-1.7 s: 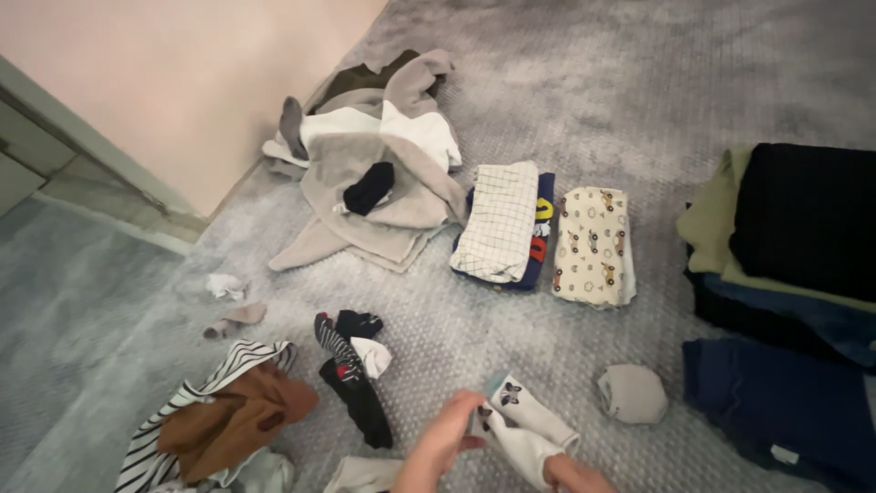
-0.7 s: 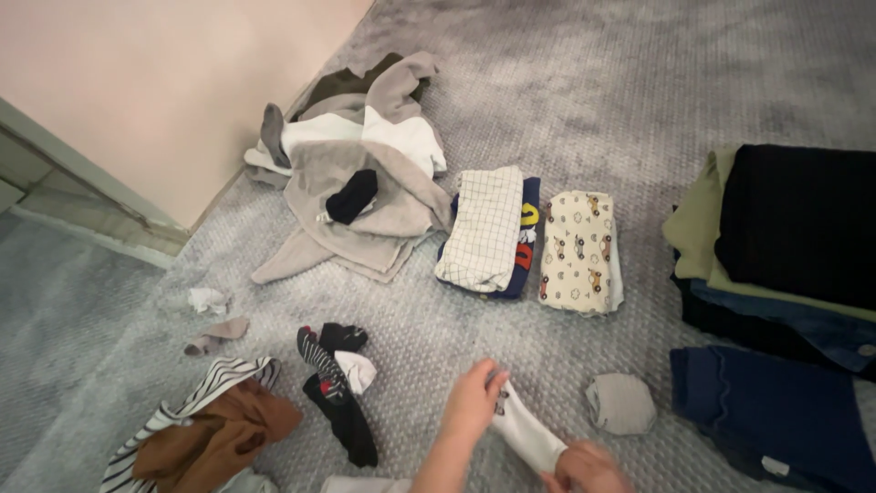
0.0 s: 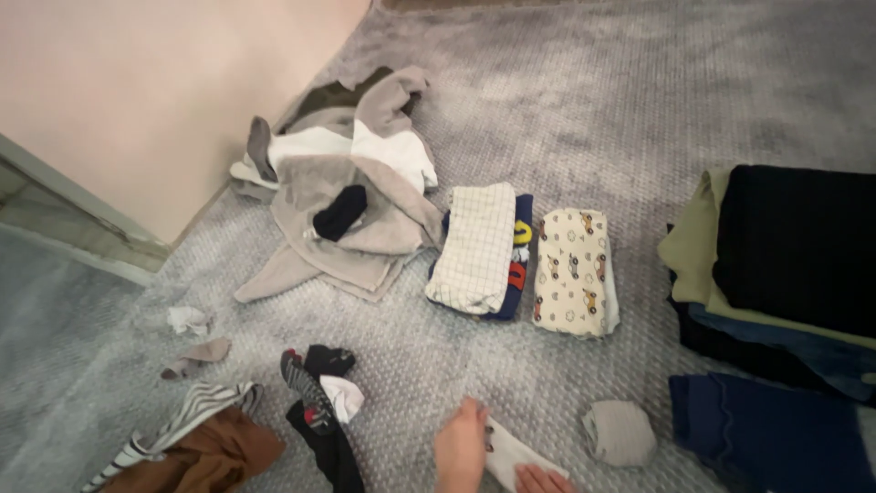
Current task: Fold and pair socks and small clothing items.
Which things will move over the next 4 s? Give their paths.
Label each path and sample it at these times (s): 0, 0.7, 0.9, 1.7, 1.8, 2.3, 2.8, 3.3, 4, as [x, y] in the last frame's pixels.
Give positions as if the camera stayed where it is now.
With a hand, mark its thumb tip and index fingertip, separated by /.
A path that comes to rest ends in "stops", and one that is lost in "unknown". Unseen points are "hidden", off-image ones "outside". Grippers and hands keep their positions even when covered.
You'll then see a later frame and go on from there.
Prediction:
pair of white socks with animal print: [513, 459] [517, 465] [516, 465] [543, 465] [542, 466] [525, 474] [531, 483] outside outside
left hand: [486, 411]/[474, 415] [503, 442]/[480, 422] [500, 441]/[479, 417] [518, 474]/[504, 454] [526, 472]/[513, 454] [515, 477]/[516, 462] [521, 489]/[513, 469] outside/[520, 479] outside
right hand: [522, 480]/[515, 466] outside/[537, 468] outside/[542, 487] [557, 477]/[570, 454] [553, 480]/[565, 455] outside/[534, 483] [545, 490]/[539, 482] outside [563, 473]/[551, 484]

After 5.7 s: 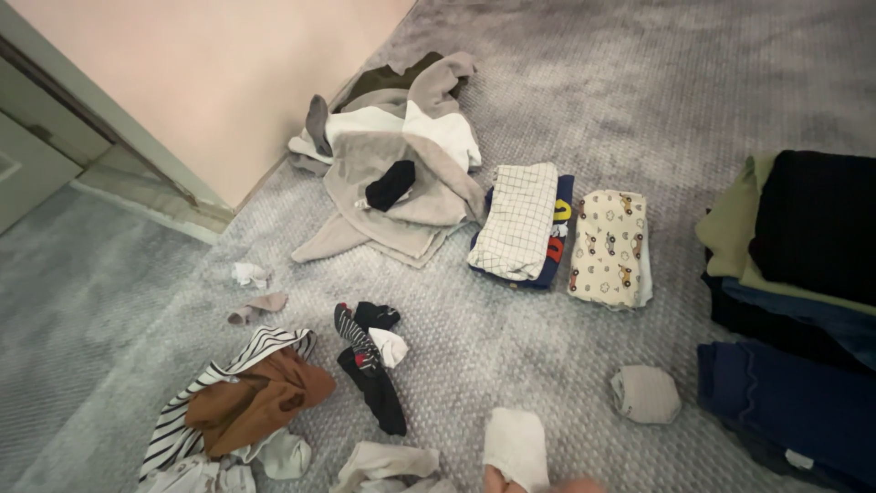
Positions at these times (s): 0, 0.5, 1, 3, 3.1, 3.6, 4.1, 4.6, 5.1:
pair of white socks with animal print: hidden hidden [591, 458] hidden hidden hidden hidden hidden [669, 435]
dark striped sock with red motif: hidden hidden hidden [426, 490] [437, 463] [479, 440] [495, 422] [524, 421] [527, 427]

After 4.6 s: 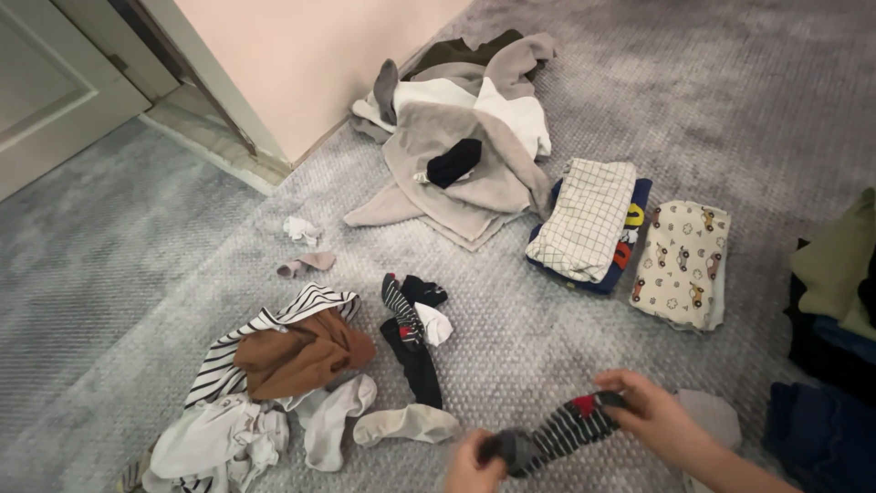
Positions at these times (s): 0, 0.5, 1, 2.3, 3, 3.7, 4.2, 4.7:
dark striped sock with red motif: [558, 431] [556, 437] [557, 420] [523, 384] [531, 399] [530, 407] [536, 399] [520, 387]
left hand: [493, 457]/[496, 444] [539, 477]/[542, 473] [543, 442]/[522, 414] [477, 365]/[471, 350] [491, 367]/[480, 363] [485, 361]/[479, 365] [493, 383]/[482, 376] [416, 325]/[403, 323]
right hand: [607, 414]/[597, 384] [552, 487]/[553, 456] [586, 429]/[577, 413] [590, 404]/[563, 365] [584, 443]/[564, 421] [576, 488]/[554, 429] [528, 488]/[513, 412] [538, 473]/[515, 406]

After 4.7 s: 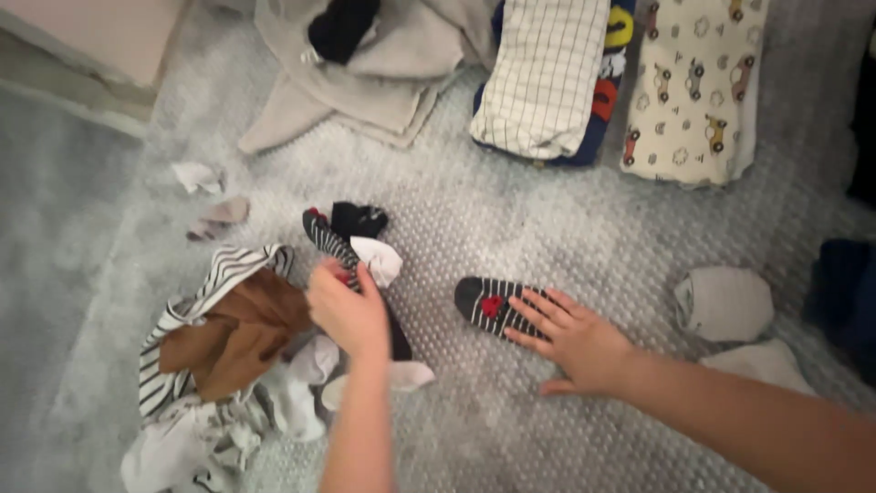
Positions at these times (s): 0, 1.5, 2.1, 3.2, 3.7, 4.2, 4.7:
dark striped sock with red motif: [506, 308] [605, 476] stops
dark striped sock with red motif: [333, 248] [611, 324] [558, 337] [594, 411] [567, 374] [580, 412] [582, 459]
left hand: [366, 270]/[349, 271] [515, 369]/[527, 364] [457, 346]/[475, 350] [579, 410]/[567, 376] [497, 367]/[507, 358] [517, 383]/[520, 365] [482, 397]/[501, 379]
right hand: [543, 398]/[505, 330] [717, 286]/[676, 280] [635, 368]/[638, 320] [620, 426]/[611, 406] [623, 378]/[623, 364] [606, 400]/[606, 388] [582, 386]/[577, 386]

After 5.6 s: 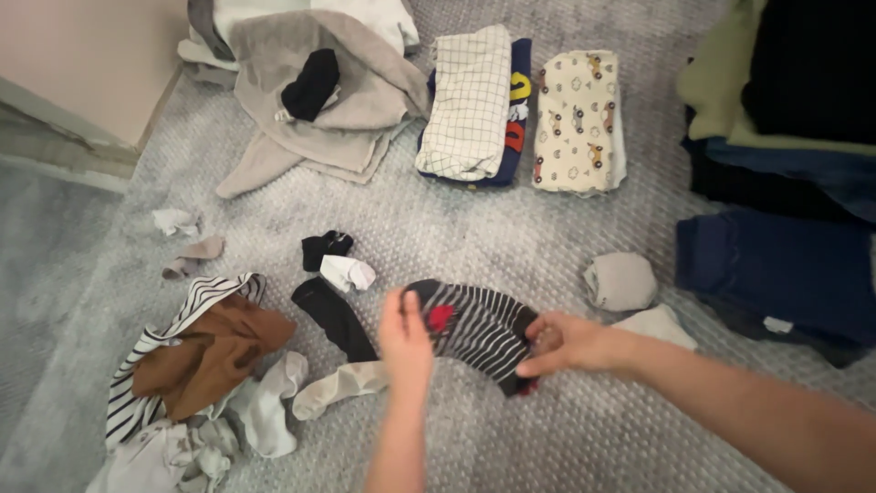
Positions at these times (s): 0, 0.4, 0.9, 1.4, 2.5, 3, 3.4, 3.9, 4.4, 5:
dark striped sock with red motif: [489, 304] [477, 304] [466, 305] [460, 291] [478, 306] [482, 295] [487, 297] [495, 302] [491, 305] [510, 316]
dark striped sock with red motif: [474, 341] [465, 308] [476, 322] [478, 318] [484, 313] [487, 295] [490, 294] [498, 299] [496, 304] [515, 315]
left hand: [413, 294]/[413, 287] [398, 281]/[402, 276] [423, 300]/[420, 298] [447, 318]/[446, 310] [452, 306]/[434, 301] [485, 307]/[487, 295] [478, 305]/[490, 302] [481, 310]/[490, 296] [487, 310]/[481, 307] [509, 323]/[509, 310]
right hand: [521, 366]/[525, 339] [533, 332]/[531, 326] [540, 330]/[516, 304] [530, 343]/[519, 334] [523, 322]/[532, 312] [495, 299]/[498, 292] [494, 323]/[501, 293] [512, 302]/[516, 295] [516, 296]/[511, 300] [508, 324]/[507, 321]

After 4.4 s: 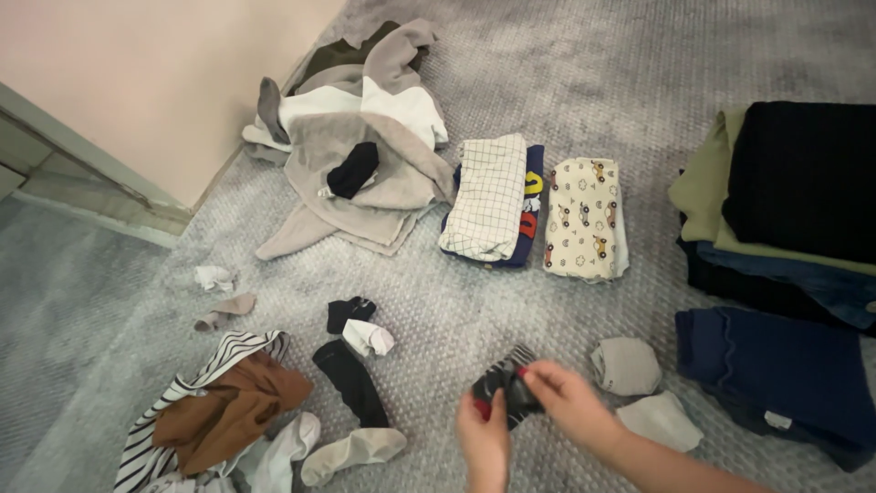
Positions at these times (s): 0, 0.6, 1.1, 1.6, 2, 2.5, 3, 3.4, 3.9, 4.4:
dark striped sock with red motif: [506, 388] [524, 400] [524, 414] [515, 414] [545, 408] [551, 435] [567, 408] [573, 399] [573, 406] [616, 373]
dark striped sock with red motif: [506, 388] [524, 400] [524, 414] [515, 414] [545, 408] [551, 435] [567, 408] [573, 399] [573, 406] [616, 373]
left hand: [497, 393]/[491, 390] [519, 408]/[519, 394] [494, 409]/[508, 402] [475, 404]/[504, 384] [526, 422]/[526, 388] [523, 405]/[517, 415] [546, 423]/[529, 407] [549, 421]/[540, 409] [532, 410]/[528, 404] [541, 404]/[531, 405]
right hand: [526, 380]/[521, 385] [518, 409]/[517, 405] [546, 373]/[535, 383] [523, 422]/[510, 428] [530, 429]/[527, 436] [553, 421]/[550, 404] [569, 387]/[562, 378] [578, 373]/[567, 368] [574, 396]/[571, 379] [614, 354]/[605, 347]

